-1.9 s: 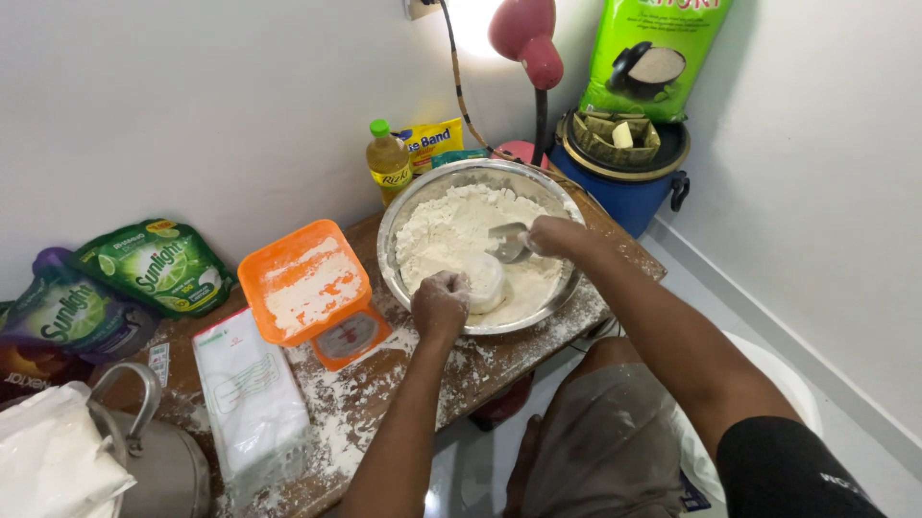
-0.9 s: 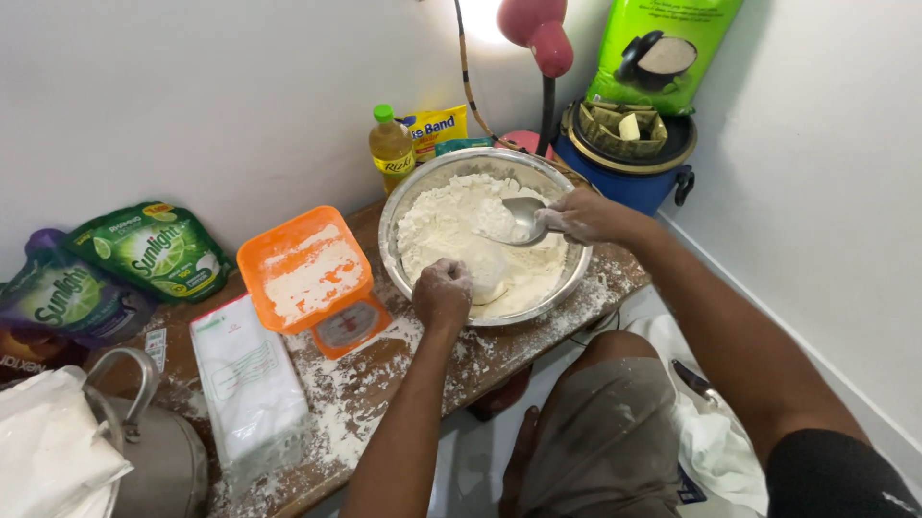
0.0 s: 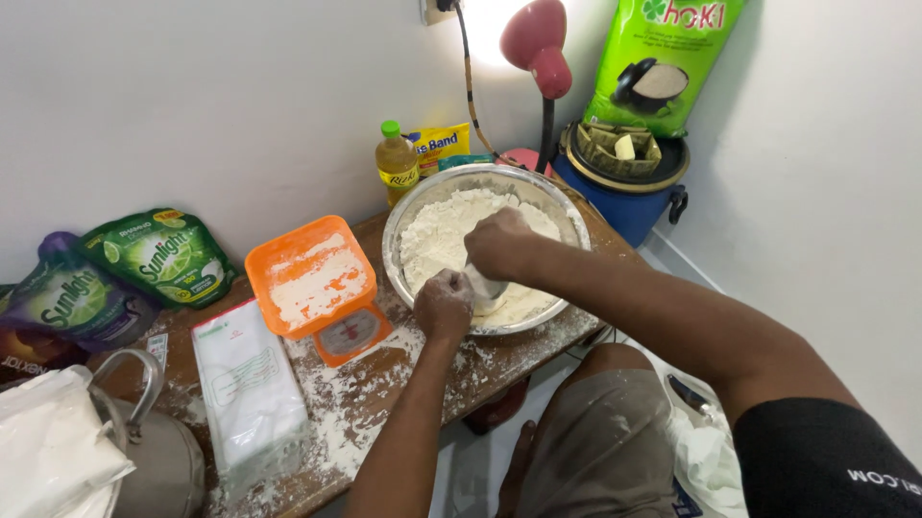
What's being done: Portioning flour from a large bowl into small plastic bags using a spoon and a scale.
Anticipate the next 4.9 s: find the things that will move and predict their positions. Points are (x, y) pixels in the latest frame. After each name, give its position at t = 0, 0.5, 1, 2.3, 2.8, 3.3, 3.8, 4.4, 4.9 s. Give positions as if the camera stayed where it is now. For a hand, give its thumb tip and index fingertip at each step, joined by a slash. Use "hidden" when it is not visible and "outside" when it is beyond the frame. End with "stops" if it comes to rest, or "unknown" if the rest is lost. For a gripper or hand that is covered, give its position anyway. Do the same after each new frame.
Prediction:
metal flour scoop: (486, 281) (498, 253) (517, 222) (493, 250) stops
small clear plastic bag of flour: (481, 295) (481, 288) (483, 284) (482, 287) (485, 283) (487, 283) (491, 270) (469, 243) (263, 243)
left hand: (461, 281)/(465, 286) (459, 281)/(462, 286) (460, 280)/(462, 285) (464, 286)/(466, 278) (467, 284)/(465, 276) (469, 279)/(460, 265) (469, 255)/(467, 255) (438, 225)/(445, 222) (199, 211)/(197, 211)
right hand: (488, 250)/(495, 259) (524, 241)/(528, 250) (545, 230)/(553, 231) (501, 273)/(499, 268) (507, 264)/(507, 258) (512, 260)/(514, 254) (516, 247)/(509, 247) (496, 200)/(493, 207) (282, 184)/(285, 189)

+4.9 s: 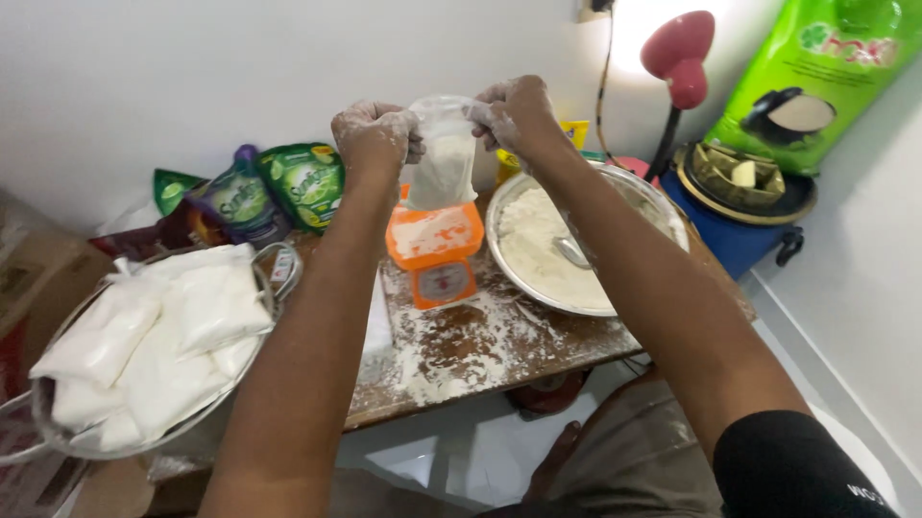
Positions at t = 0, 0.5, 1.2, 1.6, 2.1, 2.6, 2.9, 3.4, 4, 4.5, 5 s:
small clear plastic bag of flour: (444, 155) (421, 187) (419, 193) stops
left hand: (407, 119)/(405, 119) (377, 163)/(377, 162) (377, 176)/(393, 185) (395, 176)/(401, 190) (388, 173)/(392, 166) (390, 164)/(390, 177) (394, 157)/(390, 179) (387, 167)/(386, 188) (413, 359)/(423, 362) (433, 395)/(438, 400) (394, 280)/(406, 296)
right hand: (469, 112)/(469, 116) (440, 144)/(436, 145) (434, 155)/(440, 162) (432, 168)/(436, 177) (435, 160)/(433, 168) (431, 159)/(434, 167) (446, 142)/(445, 170) (468, 143)/(458, 173) (534, 301)/(514, 321) (534, 343)/(517, 358) (496, 222)/(480, 246)

